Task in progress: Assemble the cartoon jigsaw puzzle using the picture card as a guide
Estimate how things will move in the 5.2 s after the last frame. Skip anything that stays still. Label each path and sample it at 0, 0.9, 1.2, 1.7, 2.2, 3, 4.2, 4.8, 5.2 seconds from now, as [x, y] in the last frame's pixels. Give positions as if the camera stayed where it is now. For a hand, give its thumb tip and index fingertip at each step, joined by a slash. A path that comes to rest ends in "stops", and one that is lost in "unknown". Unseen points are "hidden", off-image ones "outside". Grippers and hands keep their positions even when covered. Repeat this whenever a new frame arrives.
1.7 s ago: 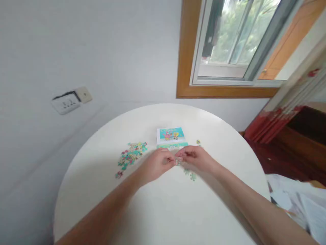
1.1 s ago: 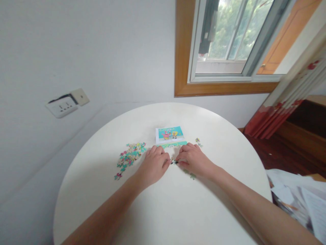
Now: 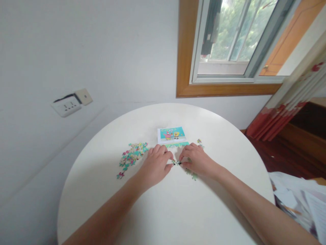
left hand: [171, 165]/[173, 161] [173, 164]/[175, 161] [173, 158]/[174, 159] [170, 159]/[169, 163] [170, 159]/[169, 163] [171, 159]/[169, 159] [171, 163]/[171, 159] [169, 158]/[170, 157] [166, 152]/[167, 151]
right hand: [184, 164]/[180, 162] [185, 161]/[180, 161] [182, 158]/[178, 159] [180, 165]/[176, 161] [180, 163]/[178, 161] [178, 164]/[178, 161] [180, 159]/[179, 156] [190, 173]/[187, 171] [188, 174]/[185, 174]

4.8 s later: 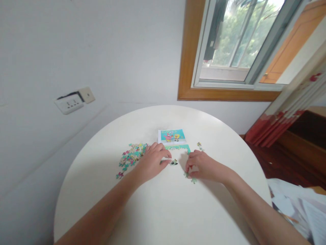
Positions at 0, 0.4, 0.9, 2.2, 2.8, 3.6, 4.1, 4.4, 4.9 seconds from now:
turquoise and white puzzle piece: hidden hidden hidden hidden hidden [140, 153] [153, 157] [168, 156] [172, 153]
left hand: [169, 160]/[170, 159] [166, 153]/[168, 153] [166, 153]/[167, 152] [135, 161]/[137, 157] [136, 152]/[142, 153] [137, 157]/[141, 156] [152, 158]/[154, 157] [166, 160]/[167, 159] [170, 153]/[170, 154]
right hand: [190, 176]/[187, 174] [187, 177]/[185, 176] [203, 146]/[201, 143] [198, 146]/[196, 147] [198, 147]/[196, 148] [197, 147]/[195, 148] [194, 149]/[191, 149] [182, 158]/[177, 159] [178, 155]/[174, 157]

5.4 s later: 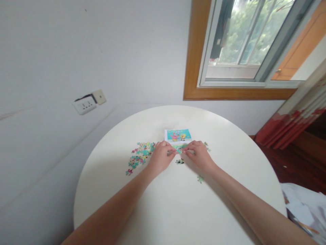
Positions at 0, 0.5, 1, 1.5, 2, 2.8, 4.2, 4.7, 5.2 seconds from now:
turquoise and white puzzle piece: [179, 151] [179, 152] [178, 151] [180, 149] [180, 149] [181, 149] [185, 146] [201, 141] [201, 145]
left hand: [176, 152]/[176, 152] [174, 154]/[174, 153] [175, 154]/[175, 151] [176, 152]/[176, 150] [175, 153]/[176, 151] [175, 156]/[177, 152] [172, 150]/[174, 148] [158, 141]/[159, 140] [135, 149]/[138, 147]
right hand: [185, 151]/[182, 152] [184, 154]/[181, 152] [182, 153]/[181, 153] [185, 152]/[183, 152] [184, 152]/[182, 153] [184, 153]/[184, 151] [190, 148]/[187, 146] [205, 140]/[203, 141] [208, 144]/[207, 144]

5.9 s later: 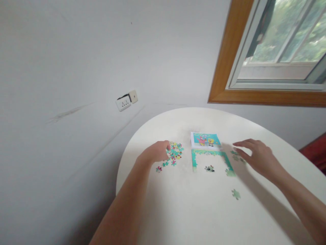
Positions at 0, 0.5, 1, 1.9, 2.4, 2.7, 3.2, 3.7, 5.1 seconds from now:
teal patterned puzzle piece: hidden hidden [169, 145] [187, 150] [212, 153] [208, 153] stops
left hand: [164, 157]/[169, 151] [163, 147]/[167, 149] [160, 151]/[164, 150] [172, 154]/[177, 155] [193, 148]/[197, 147] [200, 153]/[207, 151] [200, 155]/[208, 154] stops
right hand: [237, 149]/[234, 146] [187, 147]/[182, 148] [171, 147]/[169, 146] [188, 147]/[188, 151] [217, 150]/[216, 154] [212, 151]/[212, 150] [212, 158]/[211, 155] stops

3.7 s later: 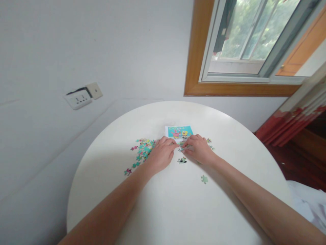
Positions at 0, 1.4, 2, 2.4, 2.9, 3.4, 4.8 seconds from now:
left hand: [173, 150]/[180, 147] [173, 149]/[181, 147] [173, 150]/[181, 147] [173, 149]/[181, 147] [178, 159]/[178, 154] [181, 165]/[181, 160] [176, 147]/[178, 149]

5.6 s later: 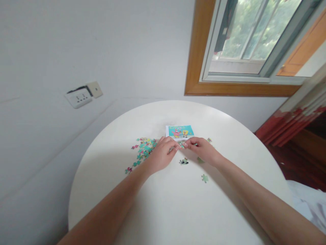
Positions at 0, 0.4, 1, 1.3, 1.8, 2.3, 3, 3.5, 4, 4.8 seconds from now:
teal patterned puzzle piece: [182, 144] [183, 146] [185, 148] [193, 139] [200, 136] [203, 137] stops
left hand: [178, 147]/[180, 149] [178, 146]/[180, 148] [174, 148]/[177, 149] [166, 141]/[169, 141] [155, 135]/[158, 134] [152, 133]/[154, 132] [136, 146]/[138, 143] [138, 149]/[141, 144] [136, 145]/[141, 143] [140, 152]/[144, 151]
right hand: [184, 144]/[184, 149] [184, 145]/[185, 149] [186, 145]/[187, 148] [198, 137]/[198, 139] [204, 134]/[204, 136] [208, 140]/[207, 139] [208, 139]/[206, 139] [166, 144]/[162, 145] [159, 143]/[156, 142] [156, 143]/[155, 142]

